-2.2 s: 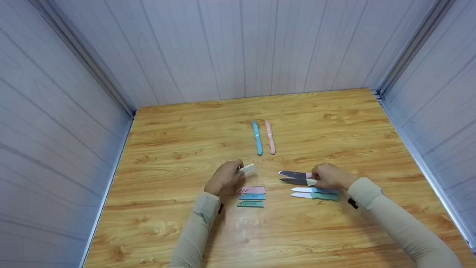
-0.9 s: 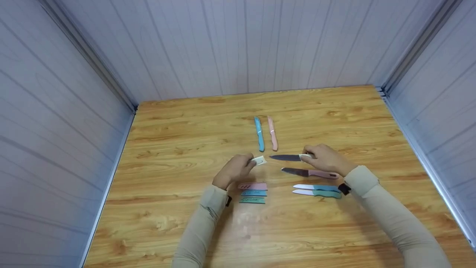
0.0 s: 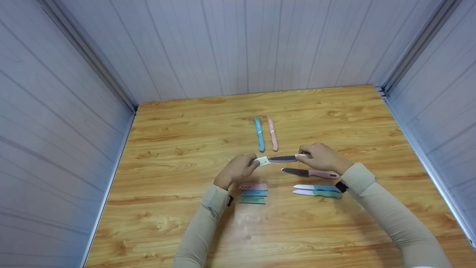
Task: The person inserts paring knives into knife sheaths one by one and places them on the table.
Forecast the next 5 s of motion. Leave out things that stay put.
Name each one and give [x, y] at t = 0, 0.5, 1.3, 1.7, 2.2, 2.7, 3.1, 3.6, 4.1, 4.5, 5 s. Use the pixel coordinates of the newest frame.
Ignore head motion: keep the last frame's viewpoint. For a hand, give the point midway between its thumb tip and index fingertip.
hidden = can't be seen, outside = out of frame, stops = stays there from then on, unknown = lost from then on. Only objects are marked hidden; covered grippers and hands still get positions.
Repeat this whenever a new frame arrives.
cream-handled paring knife: [294, 159] [291, 160] [289, 161] [287, 161] [286, 161] [285, 161] stops
cream knife sheath: [257, 162] [259, 162] [261, 163] [262, 164] [263, 164] [264, 164] stops
right hand: [295, 158] [290, 158] [288, 159] [286, 159] [284, 159] [283, 160] stops

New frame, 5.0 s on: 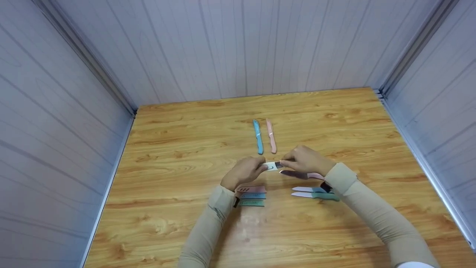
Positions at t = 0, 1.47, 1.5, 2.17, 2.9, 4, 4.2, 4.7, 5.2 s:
cream-handled paring knife: [280, 165] [279, 164] [279, 164] [279, 165] [278, 165] [287, 160] [292, 156] [298, 146] [297, 142]
cream knife sheath: [266, 166] [266, 165] [266, 165] [267, 167] [267, 166] [270, 161] [272, 156] [283, 141] [286, 134]
left hand: [263, 167] [263, 167] [263, 167] [264, 168] [264, 167] [256, 164] [253, 162] [248, 172] [249, 177]
right hand: [279, 164] [277, 163] [277, 163] [278, 165] [278, 165] [283, 159] [288, 155] [297, 148] [298, 144]

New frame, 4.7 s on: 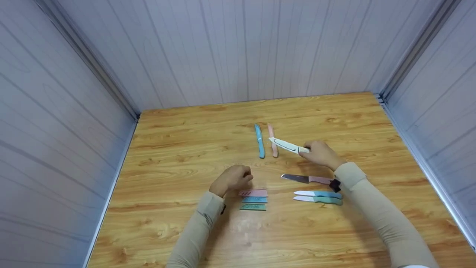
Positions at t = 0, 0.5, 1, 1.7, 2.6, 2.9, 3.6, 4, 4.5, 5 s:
cream-handled paring knife: [299, 150] [298, 146] [293, 141] [284, 141] stops
cream knife sheath: [284, 144] [287, 138] [286, 133] [282, 130] stops
pink slotted knife sheath: [254, 193] [254, 193] [254, 193] [254, 193] [254, 193] [254, 193] [255, 192] [255, 192] [255, 188] [253, 183]
left hand: [249, 176] [250, 181] [250, 183] [251, 184] [253, 188] [252, 190] [250, 191] [250, 191] [250, 186] [249, 179]
right hand: [299, 152] [299, 148] [293, 142] [284, 145] [290, 144] [295, 144] [304, 150] [307, 154] [306, 165] [311, 175]

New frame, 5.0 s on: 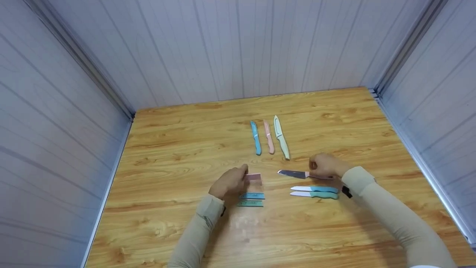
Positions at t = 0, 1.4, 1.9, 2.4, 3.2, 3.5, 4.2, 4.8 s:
pink-handled knife with steel blade: [306, 175] [304, 169] [300, 159] [297, 156] [295, 154] [294, 157] stops
pink slotted knife sheath: [250, 179] [250, 172] [252, 166] [256, 163] stops
left hand: [246, 176] [246, 172] [248, 168] [251, 164] stops
right hand: [307, 170] [305, 168] [302, 159] [299, 158] [295, 156] [295, 157] stops

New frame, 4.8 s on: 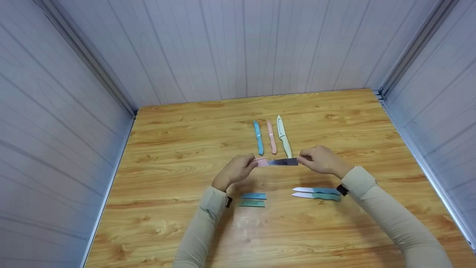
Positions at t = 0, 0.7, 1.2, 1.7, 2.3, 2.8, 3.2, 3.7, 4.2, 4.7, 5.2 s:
pink-handled knife with steel blade: [298, 162] [298, 163] [296, 164] [295, 165] [294, 166] [291, 166] [290, 166] [287, 166] stops
pink slotted knife sheath: [259, 162] [261, 165] [263, 166] [264, 167] [265, 167] [268, 169] stops
left hand: [254, 163] [256, 165] [258, 166] [260, 167] [260, 167] [264, 168] stops
right hand: [296, 161] [294, 162] [291, 162] [290, 163] [291, 164] [287, 164] [285, 164] [283, 164] stops

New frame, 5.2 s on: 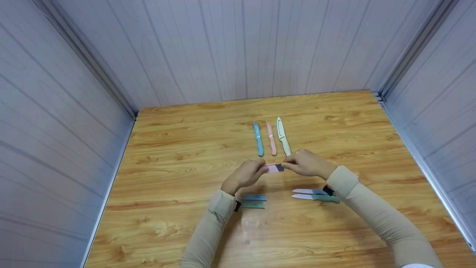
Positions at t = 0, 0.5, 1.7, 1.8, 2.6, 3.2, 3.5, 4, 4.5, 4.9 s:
pink-handled knife with steel blade: [284, 167] [283, 166] [280, 166] [280, 166] [281, 164] [299, 147] [307, 143] [314, 138] [313, 136] [307, 138]
pink slotted knife sheath: [269, 168] [269, 168] [271, 167] [271, 167] [272, 166] [283, 146] [293, 139] [302, 131] [305, 129] [299, 131]
left hand: [264, 169] [265, 169] [266, 168] [266, 168] [266, 167] [256, 176] [257, 187] [256, 195] stops
right hand: [280, 165] [279, 165] [277, 165] [277, 165] [278, 163] [295, 146] [304, 141] [312, 138] [314, 137] [307, 140]

